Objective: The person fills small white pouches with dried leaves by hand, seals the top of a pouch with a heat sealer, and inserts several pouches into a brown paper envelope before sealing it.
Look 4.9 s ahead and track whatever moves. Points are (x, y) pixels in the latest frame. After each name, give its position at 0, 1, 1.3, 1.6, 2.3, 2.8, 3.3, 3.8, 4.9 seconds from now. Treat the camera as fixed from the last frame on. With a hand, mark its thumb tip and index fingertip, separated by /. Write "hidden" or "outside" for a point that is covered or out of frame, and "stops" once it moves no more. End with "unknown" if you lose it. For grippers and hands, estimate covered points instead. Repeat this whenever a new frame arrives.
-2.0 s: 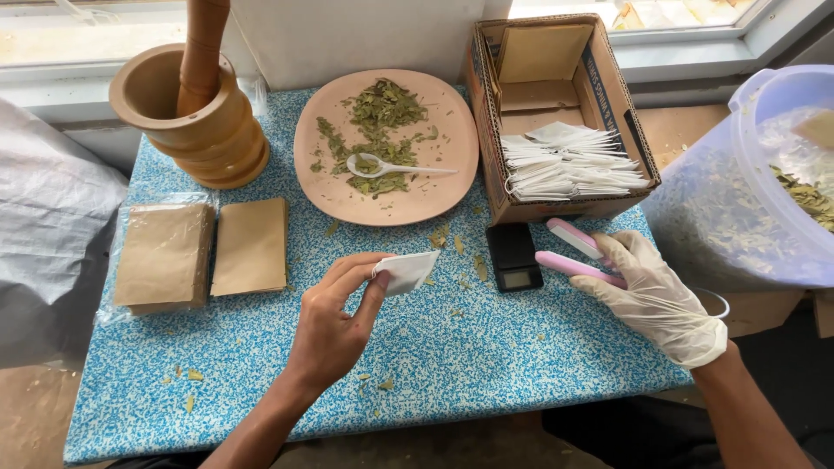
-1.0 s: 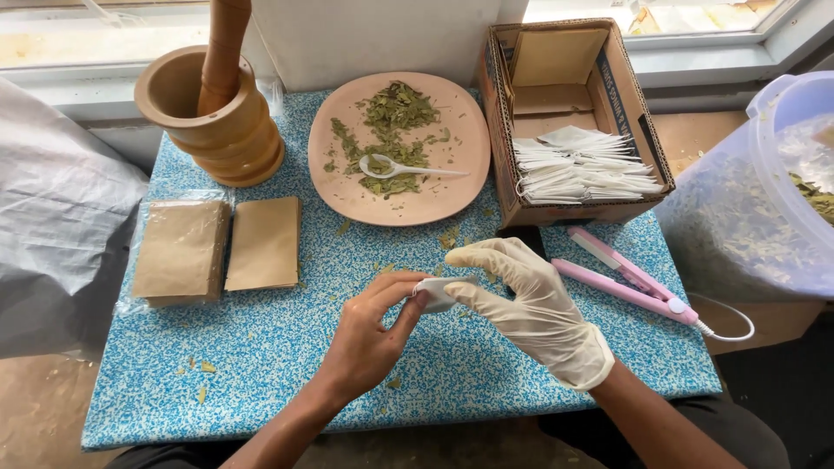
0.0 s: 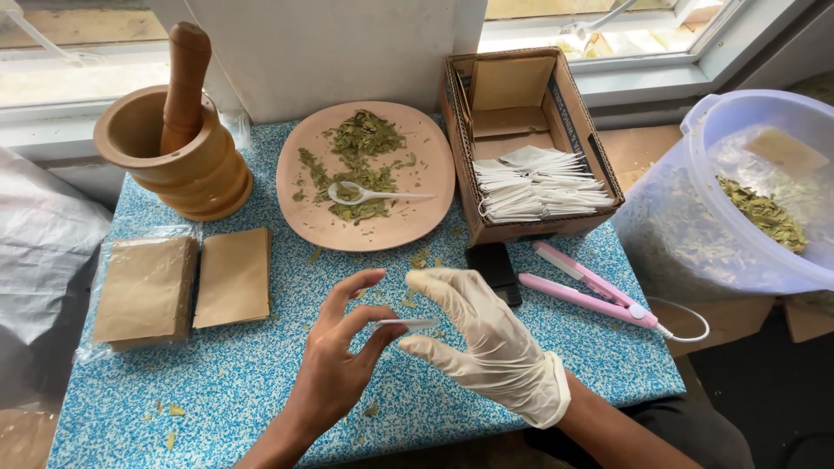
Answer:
white filled tea pouch: (407, 323) (410, 309) (403, 314) (408, 319) (410, 314) (396, 342) (396, 327) (391, 321) (343, 318)
brown paper envelope: (233, 278) (233, 278) (233, 278) (234, 259) (202, 252) (372, 310) (373, 290) (395, 279) (413, 274)
left hand: (401, 332)/(397, 324) (404, 321)/(397, 310) (335, 284)/(302, 242) (282, 284)/(232, 263) (232, 259)/(219, 265) (374, 309)/(377, 296) (422, 354)/(398, 310) (392, 322)/(385, 314) (350, 315)/(354, 306)
right hand: (405, 342)/(411, 276) (408, 320)/(416, 316) (412, 318)/(417, 316) (418, 321)/(422, 319) (413, 318)/(420, 313) (399, 345)/(397, 330) (405, 331)/(401, 317) (414, 347)/(409, 293) (440, 277)/(432, 288)

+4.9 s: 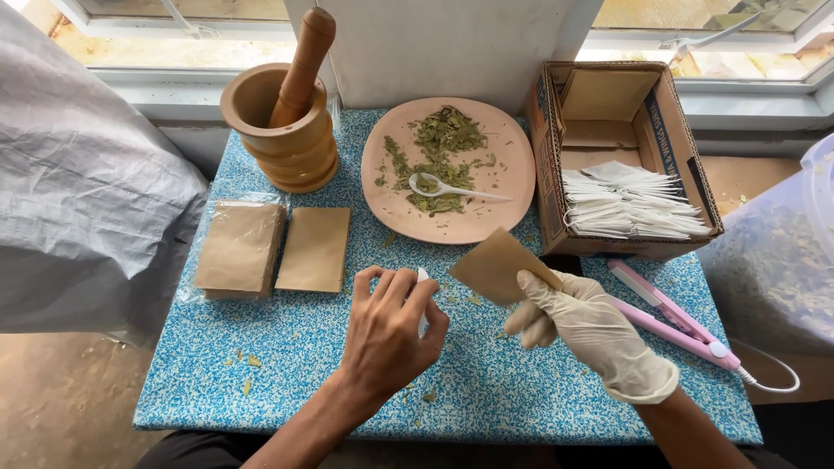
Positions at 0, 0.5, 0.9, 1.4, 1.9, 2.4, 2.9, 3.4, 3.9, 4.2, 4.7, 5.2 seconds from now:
white filled tea pouch: (424, 302) (441, 316) (440, 316) (449, 311) (456, 321) (457, 324) (450, 320) (446, 323) (461, 290) stops
brown paper envelope: (503, 270) (442, 291) (443, 306) (447, 278) (449, 283) (448, 287) (456, 288) (456, 297) (455, 293) (456, 289) (458, 281) (456, 279)
left hand: (430, 300)/(435, 292) (479, 303)/(460, 304) (464, 302)/(460, 298) (484, 306)/(475, 294) (488, 314)/(480, 303) (488, 316)/(478, 306) (484, 310)/(479, 298) (483, 307)/(475, 307) (482, 309)/(471, 315) (477, 310)/(469, 315) (476, 314)/(476, 302) (484, 312)/(470, 304)
right hand: (519, 278)/(505, 288) (478, 324)/(477, 288) (486, 334)/(471, 277) (491, 308)/(482, 281) (501, 298)/(492, 292) (502, 296)/(494, 294) (492, 309)/(484, 290) (485, 312)/(476, 295) (488, 315)/(479, 298) (487, 314)/(480, 296) (485, 315)/(483, 289) (490, 324)/(488, 306)

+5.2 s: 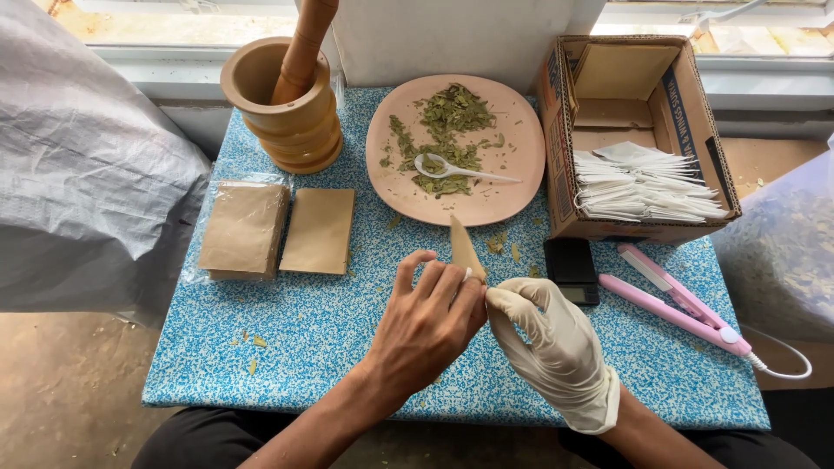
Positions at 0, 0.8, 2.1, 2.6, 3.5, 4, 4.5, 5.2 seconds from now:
white filled tea pouch: (468, 274) (465, 273) (446, 220) (456, 238) (453, 259) (457, 258) stops
brown paper envelope: (465, 254) (453, 254) (478, 277) (479, 286) (481, 310) stops
left hand: (490, 294)/(476, 286) (480, 289)/(472, 289) (497, 333)/(466, 237) (468, 308)/(468, 248) (475, 332)/(473, 267) (459, 321)/(477, 269) (444, 313)/(476, 277) (447, 318)/(477, 278)
right hand: (496, 307)/(495, 288) (486, 294)/(490, 275) (507, 278)/(505, 268) (490, 292)/(494, 277) (478, 371)/(461, 335) (487, 338)/(468, 322) (469, 354)/(454, 315) (459, 350)/(442, 317)

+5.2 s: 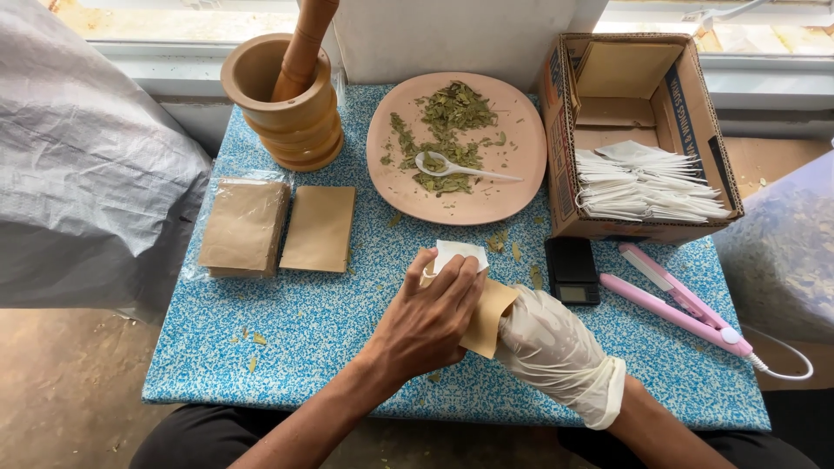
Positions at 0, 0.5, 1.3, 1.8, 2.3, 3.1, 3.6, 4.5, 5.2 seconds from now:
white filled tea pouch: (461, 254) (456, 252) (459, 248) (455, 249) (451, 242) (490, 286) (544, 248) (533, 263) (522, 263)
brown paper envelope: (483, 311) (482, 310) (484, 309) (482, 310) (474, 307) (500, 360) (467, 301) (455, 284) (453, 283)
left hand: (448, 316)/(478, 276) (445, 313)/(476, 269) (459, 327)/(477, 265) (452, 316)/(474, 266) (444, 305)/(468, 259) (489, 334)/(501, 321) (437, 303)/(466, 258) (432, 298)/(439, 242) (450, 300)/(430, 242)
right hand: (460, 349)/(443, 316) (470, 348)/(450, 321) (480, 349)/(463, 321) (477, 342)/(459, 311) (542, 312)/(520, 295) (506, 285)/(493, 267) (531, 258)/(532, 243) (514, 275)/(517, 242) (505, 289)/(505, 269)

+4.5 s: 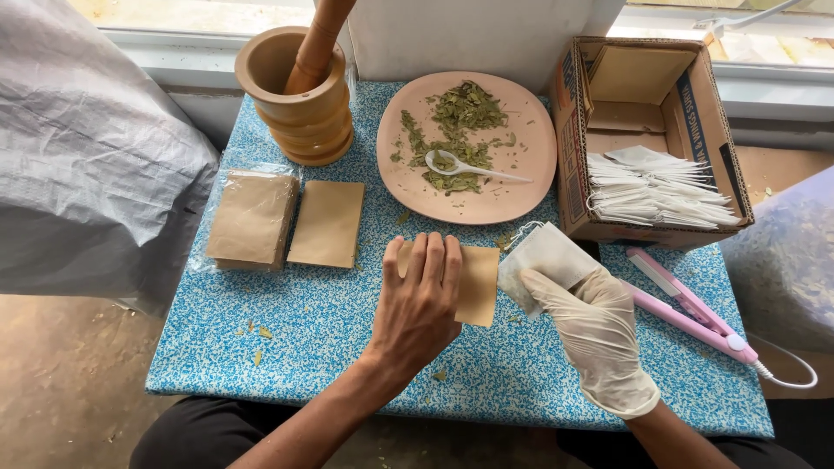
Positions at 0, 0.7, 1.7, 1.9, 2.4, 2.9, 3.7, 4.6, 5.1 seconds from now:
white filled tea pouch: (543, 264) (531, 264) (527, 262) (525, 262) (533, 263) (535, 269) (530, 274) stops
brown paper envelope: (464, 283) (461, 282) (470, 290) (469, 290) (473, 294) (474, 300) stops
left hand: (440, 297)/(449, 241) (457, 299)/(441, 240) (469, 306)/(461, 253) (468, 302)/(460, 252) (473, 305)/(463, 255) (471, 313)/(470, 257) (472, 312)/(464, 257) (473, 317)/(458, 255) (482, 329)/(463, 258)
right hand: (524, 275)/(528, 242) (514, 289)/(514, 270) (496, 288)/(511, 275) (494, 295)/(507, 280) (490, 293)/(507, 276) (496, 302)/(513, 280) (505, 292)/(502, 289) (506, 296)/(513, 286) (503, 295)/(512, 288)

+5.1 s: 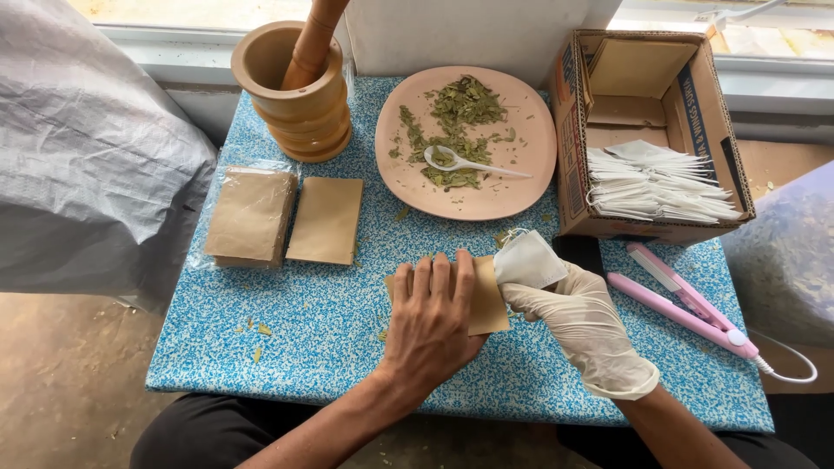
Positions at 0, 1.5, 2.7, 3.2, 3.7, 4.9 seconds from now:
white filled tea pouch: (526, 264) (510, 296) (507, 303) (502, 302) hidden hidden
brown paper envelope: (476, 297) (463, 297) (471, 313) (476, 309) (483, 322) (475, 307)
left hand: (482, 325)/(463, 254) (456, 323)/(466, 254) (462, 343)/(478, 267) (469, 330)/(480, 265) (490, 344)/(489, 278) (478, 328)/(481, 264)
right hand: (503, 291)/(512, 284) (506, 325)/(500, 296) (479, 370)/(470, 312) (475, 373)/(485, 321) (463, 381)/(481, 281) (484, 351)/(488, 289)

